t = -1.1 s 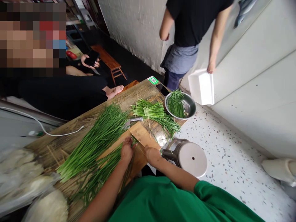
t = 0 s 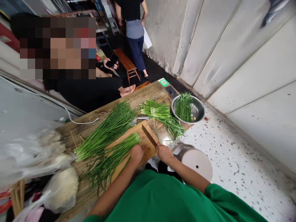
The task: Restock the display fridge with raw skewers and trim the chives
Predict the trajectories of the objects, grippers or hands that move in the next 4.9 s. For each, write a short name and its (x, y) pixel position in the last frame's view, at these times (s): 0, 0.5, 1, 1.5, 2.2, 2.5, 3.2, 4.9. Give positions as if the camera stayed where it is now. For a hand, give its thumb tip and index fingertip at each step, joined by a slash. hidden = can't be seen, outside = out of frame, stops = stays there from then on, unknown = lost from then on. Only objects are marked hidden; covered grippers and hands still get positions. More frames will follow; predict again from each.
cleaver: (149, 136) (152, 136) (154, 135) (157, 134) (156, 132) (150, 138) (149, 158) (164, 140)
skewered bunch of chives: (119, 153) (117, 155) (90, 181) (116, 159) (118, 151) (116, 154) (117, 151) (128, 143)
left hand: (144, 145)/(140, 150) (139, 152)/(140, 152) (87, 213)/(84, 209) (102, 206)/(102, 196) (108, 171)/(113, 171) (109, 173)/(107, 172) (127, 153)/(123, 143) (123, 156)/(126, 153)

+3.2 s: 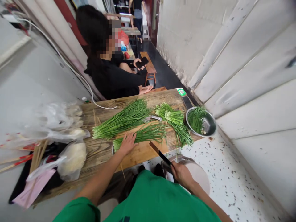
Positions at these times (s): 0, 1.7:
cleaver: (160, 153) (177, 141)
skewered bunch of chives: (129, 139) (144, 133)
left hand: (137, 143)/(136, 133) (139, 143)/(140, 142)
right hand: (172, 166)/(172, 168) (184, 157)/(184, 159)

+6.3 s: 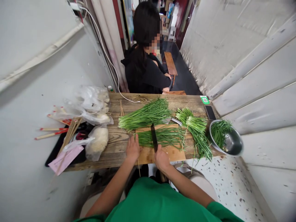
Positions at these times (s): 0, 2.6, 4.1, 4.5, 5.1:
cleaver: (154, 138) (158, 141) hidden (173, 132) (182, 157)
bunch of chive leaf tips: hidden hidden (173, 143) (173, 143) (189, 138)
left hand: (141, 147)/(137, 135) (141, 154)/(137, 157) (150, 147)/(151, 146) (145, 155)/(142, 157) (162, 143)/(165, 129)

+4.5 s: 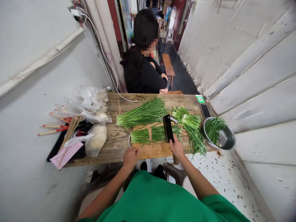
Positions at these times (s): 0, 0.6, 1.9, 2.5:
cleaver: (168, 128) (176, 152) (208, 173) (161, 139)
bunch of chive leaf tips: (160, 133) (178, 130) (189, 115) (194, 121)
left hand: (141, 149)/(138, 152) (158, 139)/(161, 126) (165, 124)/(161, 124) (168, 128)/(165, 127)
right hand: (171, 141)/(171, 138) (187, 172)/(185, 163) (215, 195)/(213, 187) (171, 153)/(169, 147)

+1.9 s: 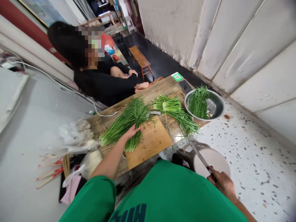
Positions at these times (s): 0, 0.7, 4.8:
cleaver: (199, 154) (143, 144) (148, 128)
bunch of chive leaf tips: (140, 116) (147, 120) hidden
left hand: (141, 127)/(140, 128) (148, 129)/(146, 128) (129, 167)/(132, 169)
right hand: (209, 174)/(207, 167) (156, 152)/(154, 147) unknown

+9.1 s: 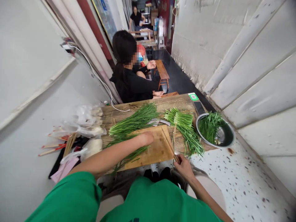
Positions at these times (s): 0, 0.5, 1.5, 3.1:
cleaver: (168, 142) (168, 140) (158, 142) (165, 140)
skewered bunch of chives: (129, 154) (132, 141) (130, 143) (132, 140)
left hand: (153, 139)/(152, 143) (156, 146)/(158, 136) (157, 143)/(157, 136) (159, 142)/(158, 134)
right hand: (176, 162)/(175, 160) (172, 156)/(173, 151) (160, 159)/(160, 158) (165, 153)/(166, 153)

